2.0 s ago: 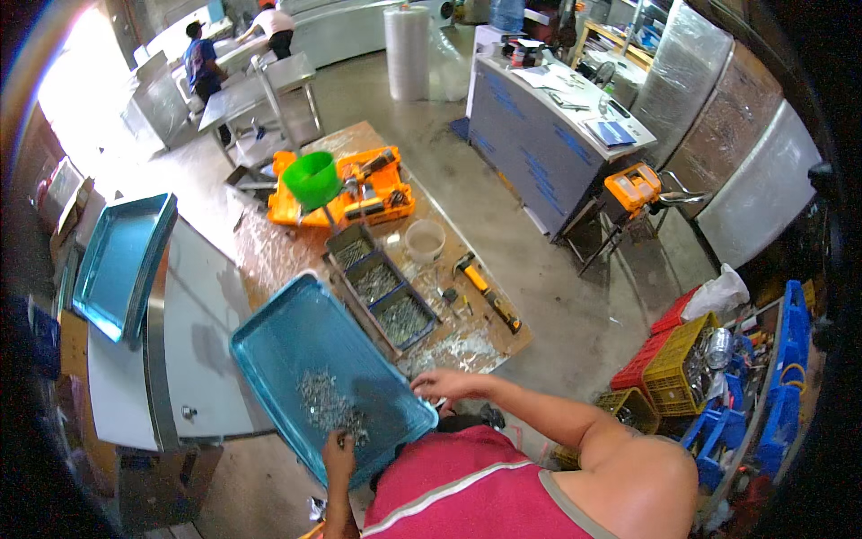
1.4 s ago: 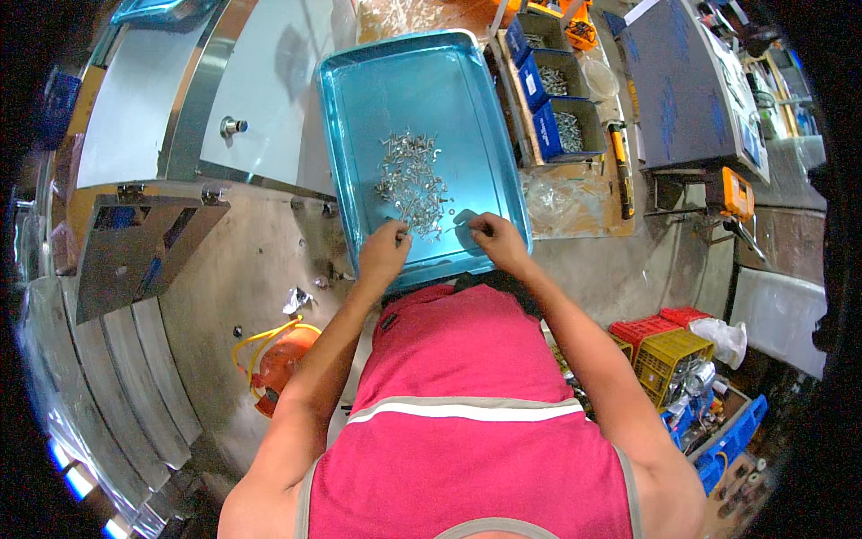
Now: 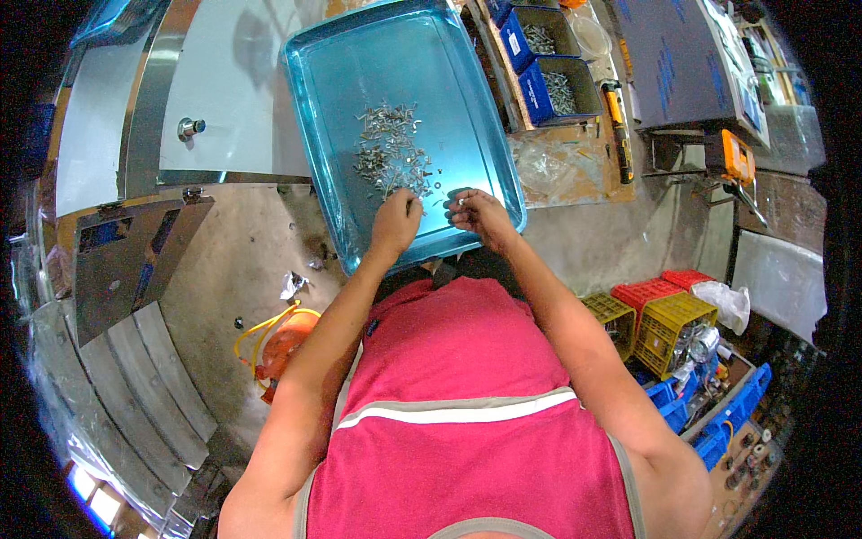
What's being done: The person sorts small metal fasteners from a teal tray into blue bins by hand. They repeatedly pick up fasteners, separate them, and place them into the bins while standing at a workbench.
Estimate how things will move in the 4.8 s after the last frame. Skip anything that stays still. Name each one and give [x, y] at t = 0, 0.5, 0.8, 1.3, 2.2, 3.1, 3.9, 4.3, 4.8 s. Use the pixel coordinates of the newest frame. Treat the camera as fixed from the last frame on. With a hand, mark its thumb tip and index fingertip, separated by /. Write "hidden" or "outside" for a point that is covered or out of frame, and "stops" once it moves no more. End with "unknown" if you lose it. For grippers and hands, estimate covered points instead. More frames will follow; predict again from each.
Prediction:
handful of small metal screws: [462, 202] [475, 198] [464, 193] [445, 185] hidden hidden hidden hidden hidden
left hand: [417, 203]/[414, 199] [419, 196]/[419, 190] [373, 205]/[377, 205] [409, 214]/[403, 207] [419, 206]/[409, 205] [422, 205]/[414, 196] [418, 193]/[412, 187] [401, 184]/[406, 185] [422, 182]/[412, 183]
right hand: [465, 196]/[457, 196] [467, 194]/[465, 196] [430, 197]/[432, 189] [444, 182]/[437, 184] [427, 214]/[433, 209] [441, 202]/[445, 198] [431, 196]/[436, 192] [463, 196]/[469, 190] [484, 195]/[489, 190]

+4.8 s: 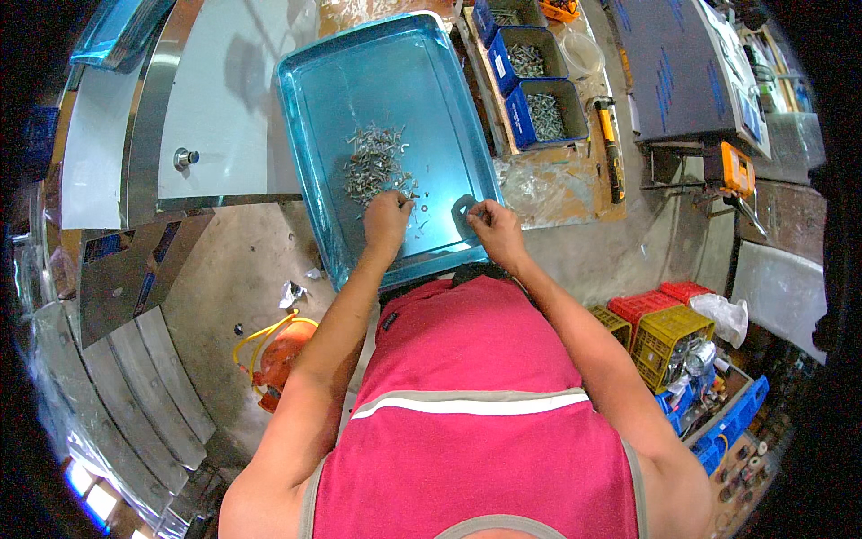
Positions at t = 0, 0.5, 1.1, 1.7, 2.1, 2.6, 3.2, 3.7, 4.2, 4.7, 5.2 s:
handful of small metal screws: hidden hidden hidden [506, 217] [569, 181] [589, 171] [547, 66] hidden hidden hidden hidden
small silver screw: hidden hidden [404, 192] [396, 189] [495, 112] [549, 100] hidden hidden hidden hidden hidden
long silver bolt: hidden hidden hidden hidden hidden hidden hidden hidden hidden [384, 202] [481, 73]
left hand: [411, 203]/[401, 204] [404, 208]/[396, 206] [400, 193]/[398, 193] [397, 190]/[391, 189] [495, 116]/[488, 114] [548, 104]/[546, 96] [378, 188]/[375, 185] [371, 205]/[365, 199] [405, 201]/[403, 192] [388, 207]/[388, 196] [479, 78]/[468, 67]
right hand: [469, 218]/[475, 213] [469, 219]/[475, 213] [476, 220]/[481, 215] [490, 213]/[493, 211] [569, 179]/[567, 182] [588, 168]/[587, 176] [571, 44]/[549, 47] [514, 147]/[510, 147] [429, 209]/[435, 205] [427, 207]/[430, 206] [465, 228]/[469, 217]

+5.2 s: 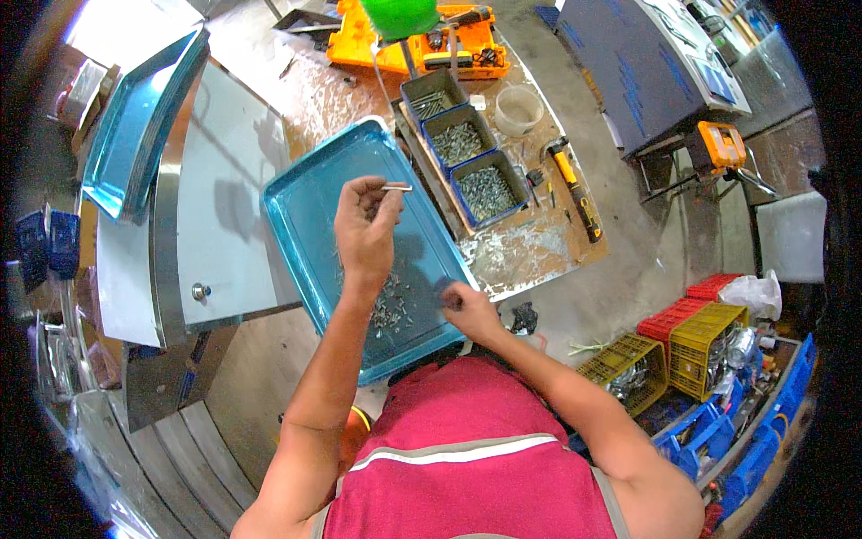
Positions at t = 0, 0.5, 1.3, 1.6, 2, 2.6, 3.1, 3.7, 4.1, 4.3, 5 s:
long silver bolt: [397, 187] [441, 151] [427, 89] hidden hidden hidden hidden hidden hidden hidden hidden
small metal washer: hidden [530, 278] [529, 247] [494, 155] [418, 13] hidden hidden hidden hidden hidden hidden
left hand: [395, 194]/[387, 185] [431, 152]/[435, 144] [417, 95]/[406, 90] [398, 210]/[383, 199] [369, 318]/[359, 310] [370, 334]/[360, 330] [379, 335]/[375, 332] [377, 328]/[377, 326] [403, 321]/[400, 313] [403, 317]/[399, 308] [404, 308]/[401, 304]
right hand: [445, 310]/[448, 299] [529, 280]/[530, 275] [530, 250]/[532, 246] [528, 160]/[529, 157] [425, 8]/[425, 4] [415, 144]/[414, 134] [409, 333]/[407, 324] [421, 313]/[420, 318] [440, 308]/[434, 311] [444, 307]/[437, 309] [416, 319]/[421, 315]

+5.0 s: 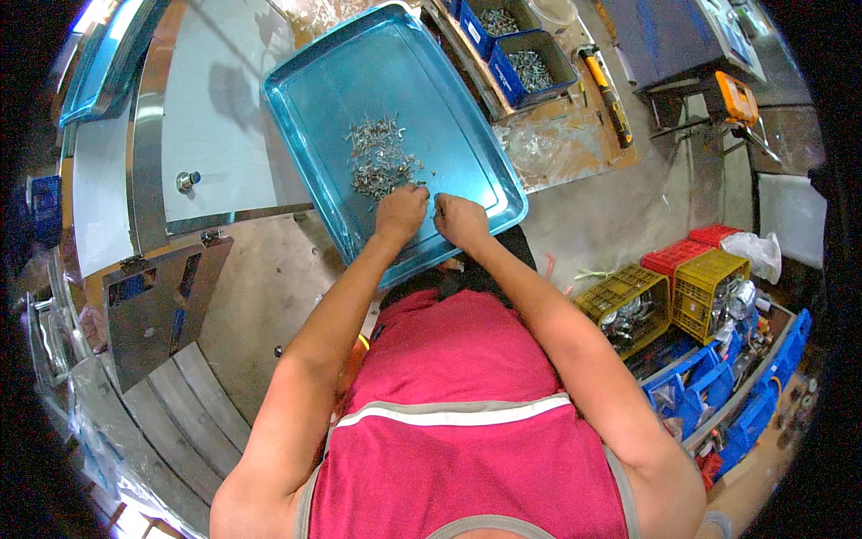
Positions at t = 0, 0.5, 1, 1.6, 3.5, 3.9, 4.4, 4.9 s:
handful of short metal bolts: hidden hidden [436, 144] [498, 4] [489, 22] hidden hidden hidden
small metal fastener: hidden hidden hidden hidden [531, 19] [550, 37] hidden hidden
left hand: [425, 201]/[421, 198] [428, 188]/[429, 191] [421, 127]/[438, 128] outside [491, 8]/[492, 8] [484, 5]/[481, 6] [396, 185]/[396, 182] [364, 228]/[362, 224]
right hand: [439, 214]/[444, 210] [447, 214]/[455, 206] [439, 208]/[447, 202] [436, 211]/[440, 211] [537, 23]/[530, 27] [563, 15]/[534, 15] outside outside

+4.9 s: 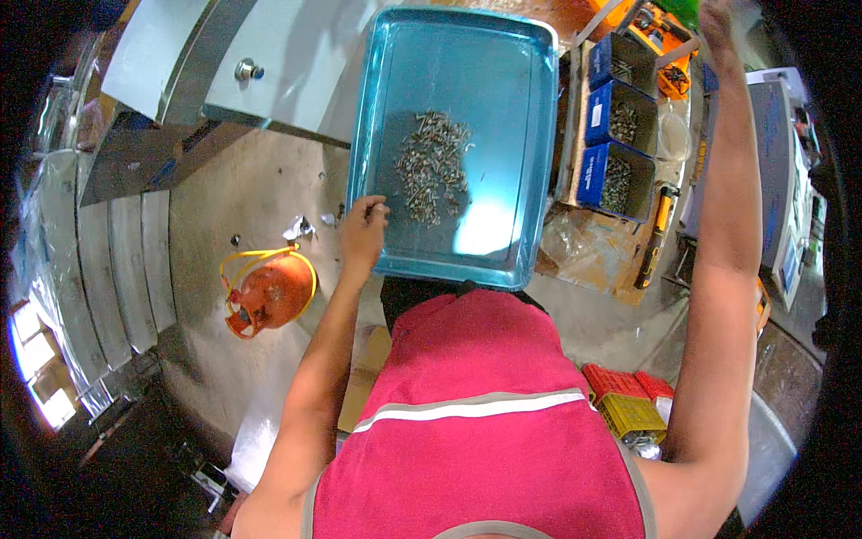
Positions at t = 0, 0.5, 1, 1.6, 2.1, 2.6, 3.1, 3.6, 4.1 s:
few small metal screws: hidden hidden hidden hidden hidden [402, 223] [592, 115] hidden hidden
small metal washer: hidden hidden hidden hidden hidden hidden [541, 228] [609, 228] hidden
left hand: [381, 207]/[382, 201] [428, 215]/[422, 205] [386, 217]/[389, 218] [414, 226]/[409, 215] [413, 221]/[407, 218] [389, 204]/[400, 209] [589, 101]/[591, 111] [548, 144]/[545, 138] [387, 208]/[384, 202]
right hand: outside [457, 216]/[456, 207] [438, 219]/[439, 211] [469, 207]/[468, 211] [442, 227]/[442, 215] [437, 230]/[442, 218] [545, 233]/[544, 222] [619, 229]/[619, 220] [696, 43]/[696, 40]

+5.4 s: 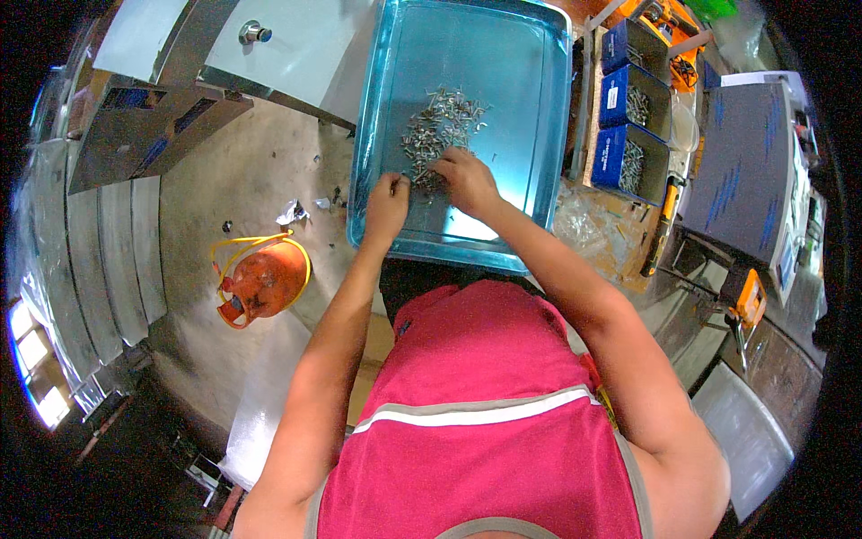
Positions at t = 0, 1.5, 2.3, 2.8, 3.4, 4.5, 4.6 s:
small metal fastener: hidden hidden hidden hidden hidden [553, 225] [608, 220]
left hand: [406, 182]/[401, 177] [484, 153]/[492, 143] [398, 173]/[397, 167] [423, 186]/[415, 181] [432, 184]/[432, 177] [619, 162]/[609, 145] [620, 149]/[613, 128]
right hand: [446, 177]/[436, 167] [663, 56]/[666, 52] [490, 196]/[492, 186] [459, 192]/[461, 182] [468, 187]/[470, 179] [552, 222]/[556, 220] [604, 223]/[609, 222]

